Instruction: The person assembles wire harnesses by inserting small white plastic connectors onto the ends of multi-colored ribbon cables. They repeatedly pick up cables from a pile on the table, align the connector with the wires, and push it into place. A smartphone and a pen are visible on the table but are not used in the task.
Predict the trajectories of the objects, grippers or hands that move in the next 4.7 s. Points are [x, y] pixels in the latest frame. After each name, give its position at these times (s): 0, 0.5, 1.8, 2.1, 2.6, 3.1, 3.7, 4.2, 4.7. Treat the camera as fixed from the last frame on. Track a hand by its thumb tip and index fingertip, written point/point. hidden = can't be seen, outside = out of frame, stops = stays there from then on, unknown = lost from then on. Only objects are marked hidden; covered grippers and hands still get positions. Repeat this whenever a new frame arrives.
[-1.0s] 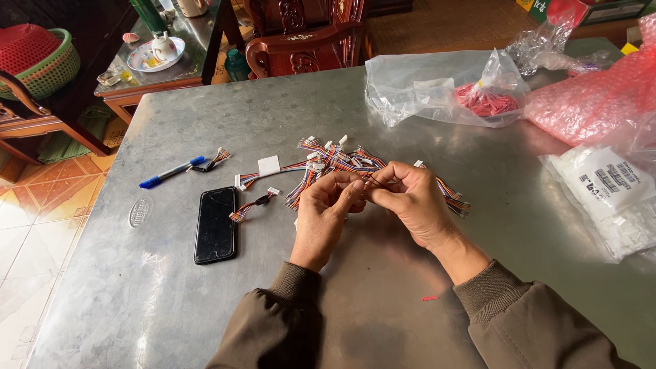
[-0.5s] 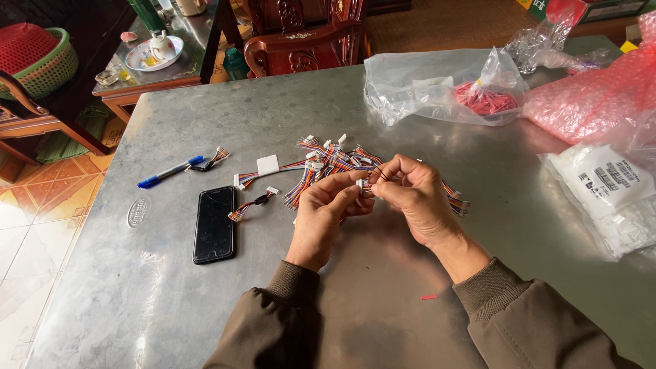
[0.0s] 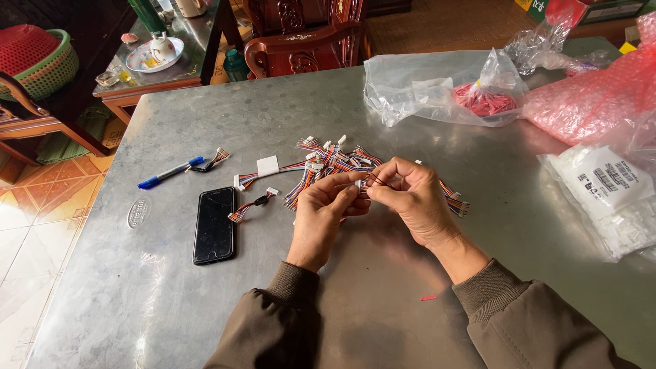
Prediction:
multi-colored ribbon cable with white connector: [372, 182] [369, 184] [369, 185] [370, 186] [369, 188] [369, 185] [426, 177] [433, 182] [433, 182]
left hand: [356, 187]/[362, 174] [357, 183]/[363, 175] [357, 186]/[365, 173] [357, 185]/[366, 174] [357, 187]/[366, 176] [358, 185]/[367, 175] [309, 186]/[317, 174] [317, 186]/[316, 184] [309, 175]/[309, 170]
right hand: [370, 191]/[376, 189] [367, 189]/[372, 188] [370, 191]/[377, 189] [374, 183]/[380, 180] [374, 192]/[379, 193] [370, 192]/[376, 190] [415, 176]/[423, 171] [324, 253]/[323, 243] [368, 188]/[360, 165]

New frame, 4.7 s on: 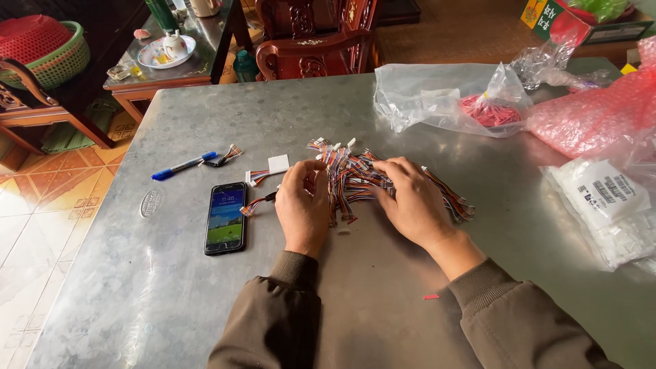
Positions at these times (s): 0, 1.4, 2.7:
multi-colored ribbon cable: hidden [370, 166] [377, 180]
left hand: [322, 174]/[323, 169] [362, 184]/[365, 185] [351, 176]/[351, 174]
right hand: [378, 189]/[371, 167] [365, 179]/[368, 173] [372, 184]/[374, 183]

